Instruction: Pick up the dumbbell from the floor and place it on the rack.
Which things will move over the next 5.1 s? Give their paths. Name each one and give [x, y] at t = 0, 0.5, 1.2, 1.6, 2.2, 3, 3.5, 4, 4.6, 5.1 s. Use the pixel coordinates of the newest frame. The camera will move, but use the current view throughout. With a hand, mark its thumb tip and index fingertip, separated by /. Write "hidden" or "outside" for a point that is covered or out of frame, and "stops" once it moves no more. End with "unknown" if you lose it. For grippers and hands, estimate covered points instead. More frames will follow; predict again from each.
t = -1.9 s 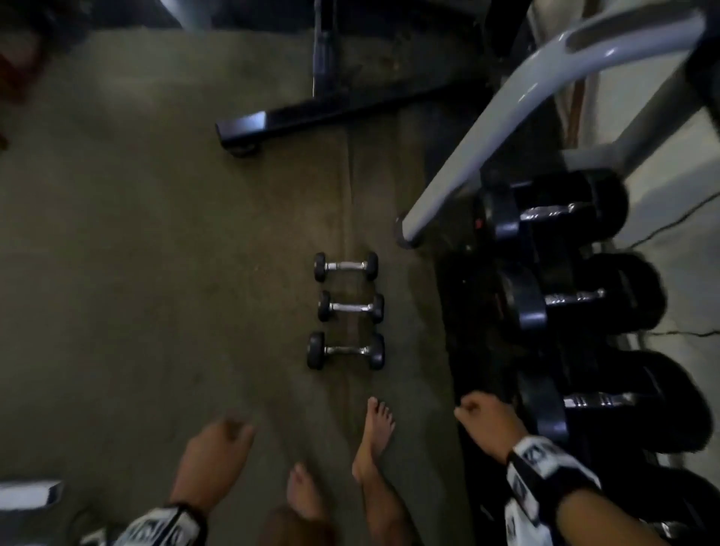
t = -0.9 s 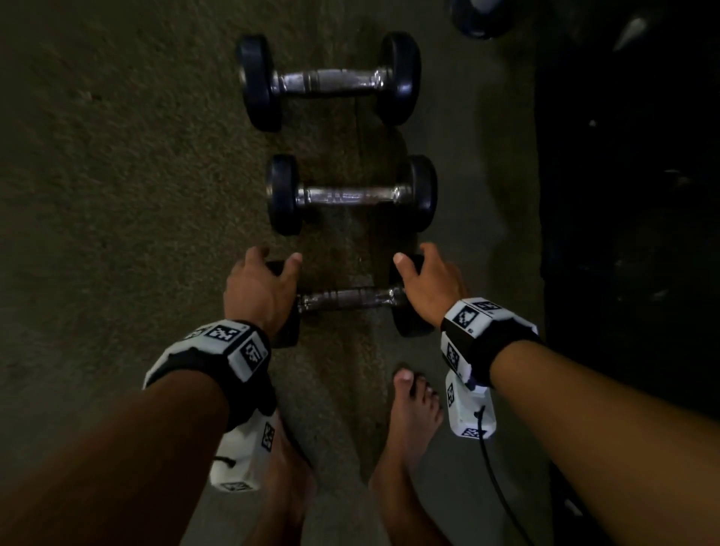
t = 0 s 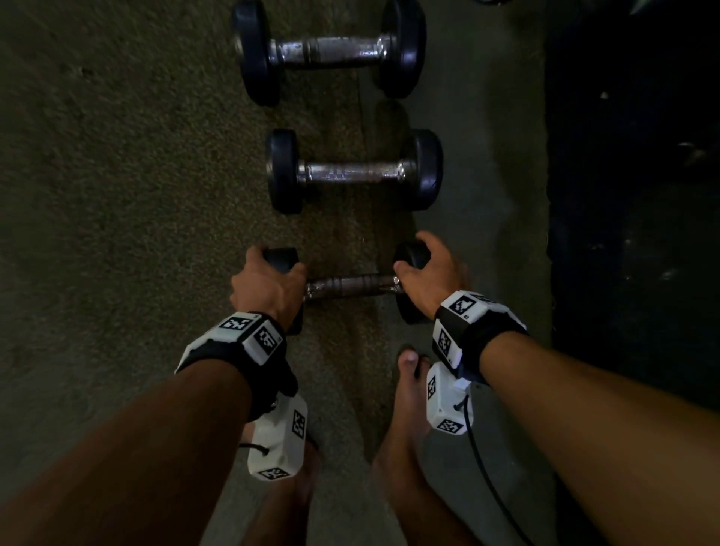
black dumbbell with chrome handle: [350, 286] [385, 274] hidden hidden hidden hidden hidden hidden hidden hidden
left hand: [300, 261]/[265, 252] [311, 233]/[273, 206] unknown
right hand: [400, 260]/[418, 232] [468, 257]/[505, 207] unknown

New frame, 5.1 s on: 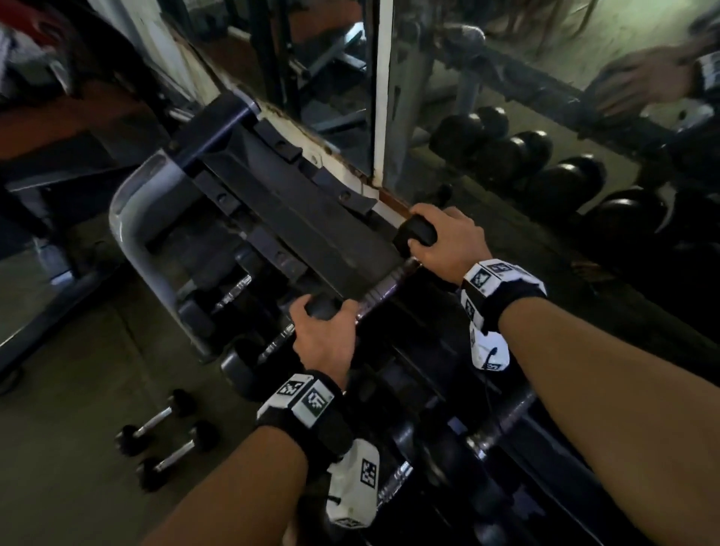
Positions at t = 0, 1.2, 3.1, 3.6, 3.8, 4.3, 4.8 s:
left hand: [351, 299]/[313, 295] [352, 313]/[318, 307] outside outside outside [101, 488]/[98, 493] [141, 453]/[140, 464]

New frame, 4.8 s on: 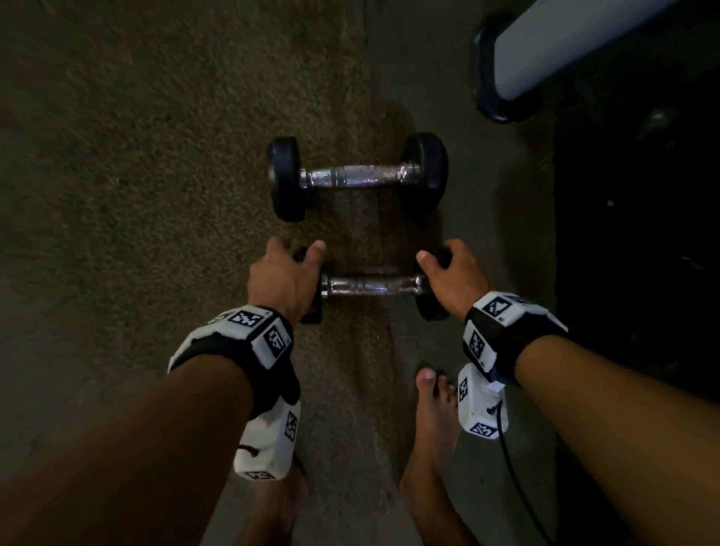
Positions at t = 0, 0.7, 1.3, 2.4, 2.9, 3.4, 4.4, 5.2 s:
black dumbbell with chrome handle: [372, 285] [372, 291] [373, 340] hidden hidden hidden hidden hidden
left hand: [320, 241]/[293, 246] [339, 243]/[320, 249] [305, 291]/[294, 284] unknown
right hand: [420, 250]/[441, 242] [435, 243]/[430, 260] [445, 293]/[448, 294] unknown

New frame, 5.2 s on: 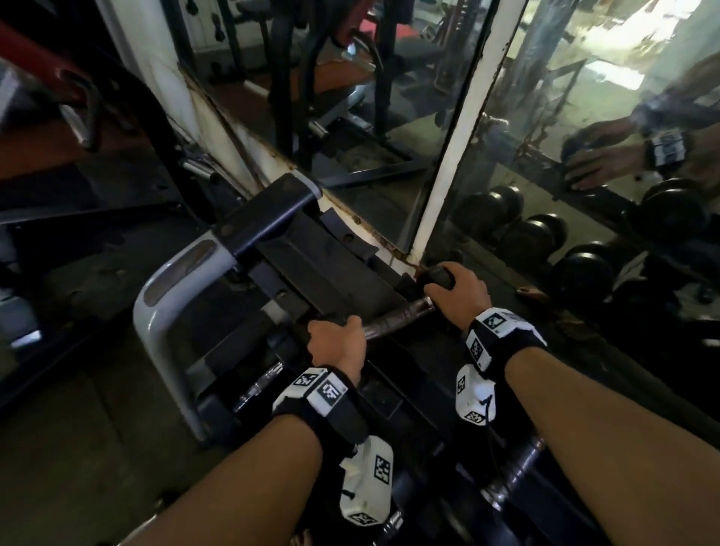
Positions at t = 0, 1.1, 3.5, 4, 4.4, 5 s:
black dumbbell with chrome handle: [396, 319] [394, 341] hidden hidden hidden hidden
black dumbbell with chrome handle: [137, 530] [137, 530] [137, 530] [137, 530] [132, 539] [46, 511]
left hand: [352, 317]/[332, 330] [361, 361]/[331, 364] outside outside [92, 543]/outside outside/[7, 523]
right hand: [424, 289]/[431, 270] [427, 303]/[427, 275] [128, 532]/[135, 538] [125, 493]/[139, 493] [146, 505]/[162, 495] [92, 477]/[97, 465]

